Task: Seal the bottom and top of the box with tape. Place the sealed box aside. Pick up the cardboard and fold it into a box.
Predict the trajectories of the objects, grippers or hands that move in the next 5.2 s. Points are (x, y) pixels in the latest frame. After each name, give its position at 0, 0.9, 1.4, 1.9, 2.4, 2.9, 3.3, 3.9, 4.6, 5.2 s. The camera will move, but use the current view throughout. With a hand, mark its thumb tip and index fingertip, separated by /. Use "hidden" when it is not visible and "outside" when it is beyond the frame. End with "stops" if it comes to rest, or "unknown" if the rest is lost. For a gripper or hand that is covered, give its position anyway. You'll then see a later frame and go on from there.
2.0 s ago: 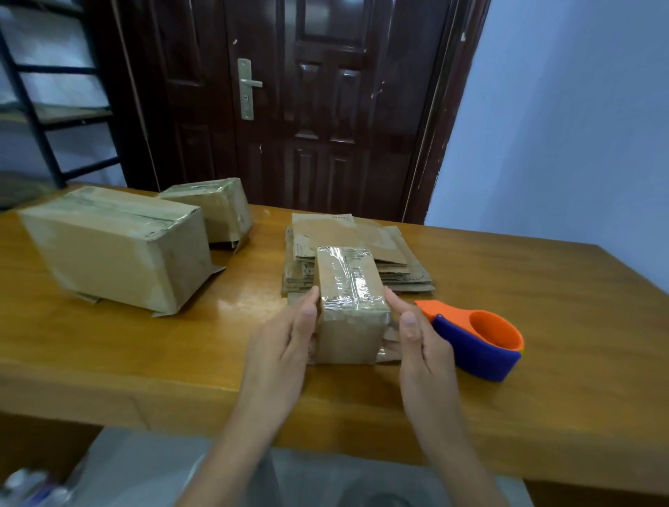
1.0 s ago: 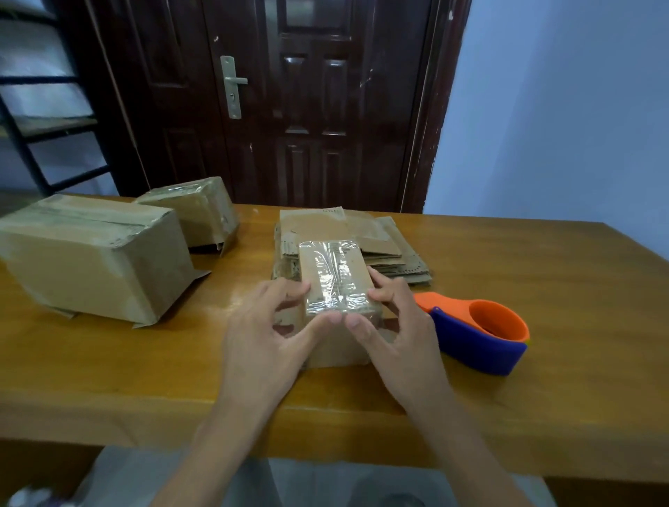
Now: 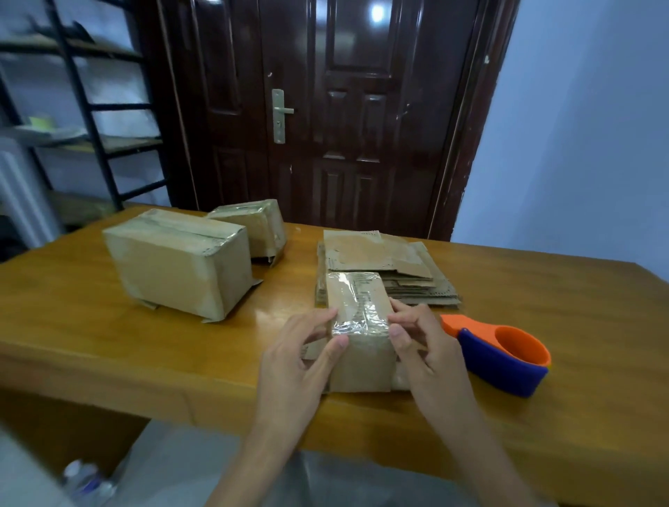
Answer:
small taped cardboard box: (361, 329) (250, 289) stops
small printed cardboard box: (371, 253) (371, 253) (361, 246) (364, 236) (380, 286) (383, 307) (387, 313) (391, 322) (403, 315) (392, 322)
left hand: (344, 336)/(337, 307) (224, 299)/(214, 289) (376, 304)/(372, 276) (361, 300)/(360, 280) (392, 264)/(348, 201) (363, 274)/(354, 250) (365, 274)/(370, 229) (377, 276)/(375, 228) (390, 290)/(388, 271) (376, 286)/(374, 282)
right hand: (396, 323)/(386, 318) (262, 288)/(264, 281) (372, 265)/(385, 237) (385, 221)/(376, 214) (401, 232)/(400, 248) (414, 278)/(410, 269) (400, 248)/(373, 230) (383, 264)/(372, 253) (468, 254)/(466, 221) (406, 293)/(388, 294)

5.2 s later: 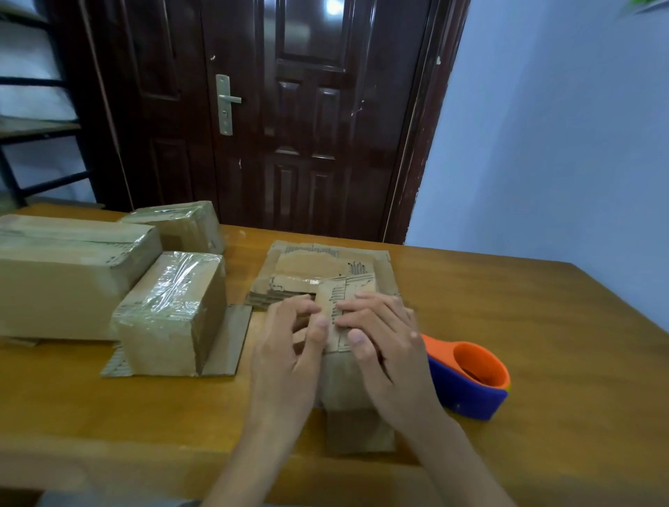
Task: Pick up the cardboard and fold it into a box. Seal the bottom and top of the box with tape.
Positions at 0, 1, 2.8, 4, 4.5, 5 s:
small printed cardboard box: (343, 353) (335, 361) (303, 388) (304, 365) (310, 366) (307, 370)
orange and blue tape dispenser: (464, 376) (439, 370) (416, 373) hidden hidden (395, 380)
left hand: (323, 314)/(321, 307) (321, 380)/(312, 336) (384, 394)/(393, 303) (336, 385)/(364, 324) (338, 388)/(355, 322) (342, 390)/(362, 327)
right hand: (358, 321)/(338, 321) (427, 391)/(433, 327) (426, 344)/(382, 354) unknown

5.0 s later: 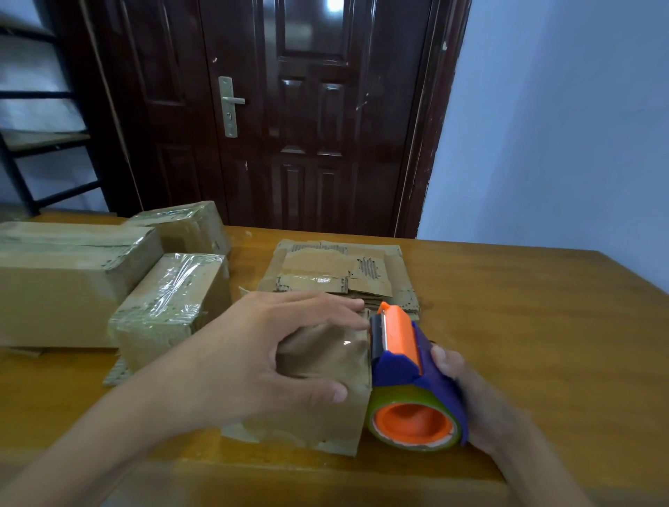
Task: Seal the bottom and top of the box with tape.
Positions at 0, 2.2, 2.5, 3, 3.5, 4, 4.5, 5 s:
small printed cardboard box: (311, 374) (317, 374) (318, 384) (377, 341) (362, 401) (364, 398) (360, 390) (371, 386)
orange and blue tape dispenser: (412, 383) (406, 370) (413, 376) (453, 264) (355, 339) (378, 337) (449, 344) (492, 350)
left hand: (352, 396)/(372, 324) (337, 374)/(358, 316) (369, 401)/(380, 337) (358, 319)/(332, 259) (350, 410)/(304, 307) (354, 411)/(306, 298) (336, 409)/(306, 303) (347, 412)/(316, 309)
right hand: (430, 366)/(376, 353) (379, 402)/(371, 311) (384, 403)/(380, 322) (404, 279)/(366, 204) (300, 375)/(287, 305) (349, 379)/(317, 295) (419, 376)/(396, 307) (479, 378)/(435, 300)

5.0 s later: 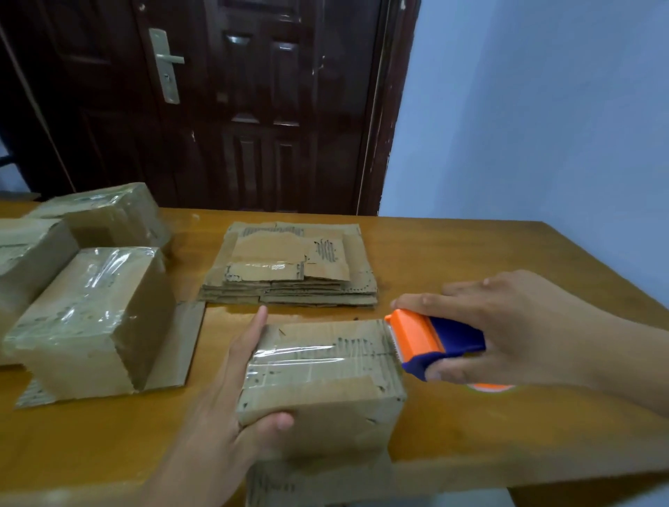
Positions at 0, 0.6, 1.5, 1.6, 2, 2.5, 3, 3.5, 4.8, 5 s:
small printed cardboard box: (322, 389) (333, 391) (333, 404) (338, 408) (352, 390) (362, 394) (351, 392) (350, 410) (281, 449) (277, 439)
orange and blue tape dispenser: (443, 343) (447, 366) (436, 377) (436, 377) (464, 382) (473, 388) (421, 373) (424, 353) (451, 346) (451, 346)
left hand: (294, 423)/(262, 309) (294, 407)/(265, 305) (409, 435)/(381, 319) (421, 407)/(396, 308) (407, 403)/(377, 319) (411, 409)/(380, 316) (408, 409)/(379, 317) (416, 397)/(398, 296) (228, 477)/(200, 363) (201, 422)/(238, 371)
right hand: (429, 375)/(389, 291) (439, 406)/(398, 306) (425, 408)/(393, 310) (420, 406)/(393, 312) (450, 407)/(422, 319) (459, 419)/(431, 328) (397, 392)/(390, 328) (382, 370)/(397, 310) (361, 337)/(339, 322) (349, 310)/(328, 296)

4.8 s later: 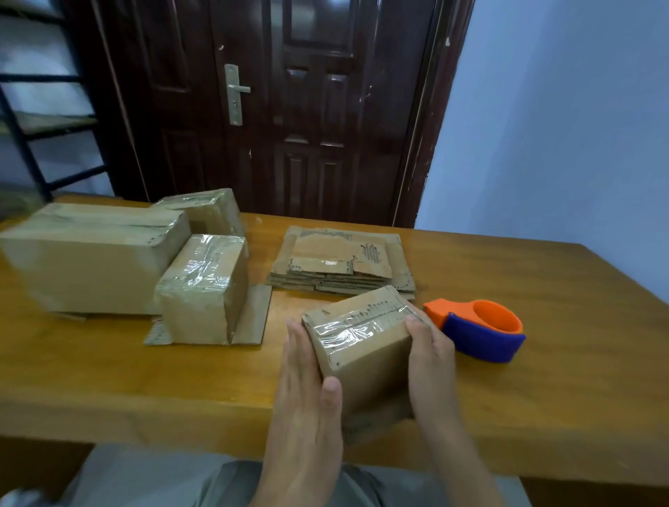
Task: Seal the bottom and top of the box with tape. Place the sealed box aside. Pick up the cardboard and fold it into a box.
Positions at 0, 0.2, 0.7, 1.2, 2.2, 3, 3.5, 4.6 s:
small printed cardboard box: (364, 350) (360, 344) (348, 332) (347, 335) (348, 326) (360, 324) stops
orange and blue tape dispenser: (477, 328) (477, 328) (477, 328) (477, 328) (477, 328) (460, 322) (502, 304) (447, 343)
left hand: (323, 374)/(293, 312) (304, 340)/(319, 320) (356, 321)/(314, 270) (351, 324)/(317, 268) (352, 271)/(333, 275) (353, 263)/(346, 249) (442, 325)/(446, 264) (396, 303)/(393, 312)
right hand: (406, 312)/(387, 302) (396, 293)/(380, 280) (350, 283)/(363, 261) (344, 315)/(359, 273) (349, 275)/(363, 279) (440, 331)/(456, 295) (478, 334)/(494, 278) (442, 358)/(417, 278)

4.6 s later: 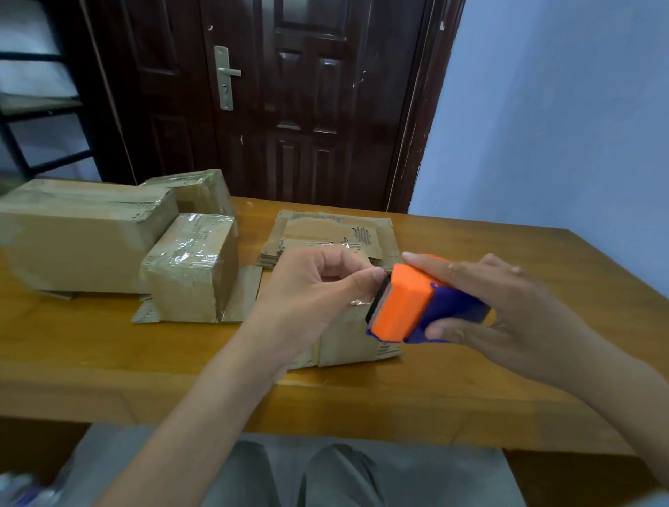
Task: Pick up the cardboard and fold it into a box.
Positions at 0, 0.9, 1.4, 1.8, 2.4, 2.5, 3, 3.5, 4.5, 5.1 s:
small printed cardboard box: (340, 319) (340, 319) (340, 319) (340, 319) (352, 277) (351, 278) (353, 277) (355, 275) (354, 280) (358, 280)
orange and blue tape dispenser: (429, 302) (460, 279) (443, 291) (428, 297) (426, 297) (431, 298) (446, 302) (444, 295) (409, 302) (458, 299)
left hand: (382, 273)/(380, 282) (310, 287)/(308, 306) (311, 294)/(317, 314) (306, 296)/(316, 308) (359, 314)/(357, 280) (360, 311)/(355, 276) (359, 311)/(357, 278) (360, 313)/(359, 277) (361, 315)/(362, 278) (361, 299)/(356, 269)
right hand: (426, 323)/(404, 248) (450, 267)/(426, 263) (431, 274)/(413, 276) (416, 279)/(400, 282) (415, 275)/(400, 279) (418, 274)/(404, 280) (439, 286)/(419, 281) (426, 283)/(417, 277) (385, 284)/(416, 284) (422, 289)/(433, 258)

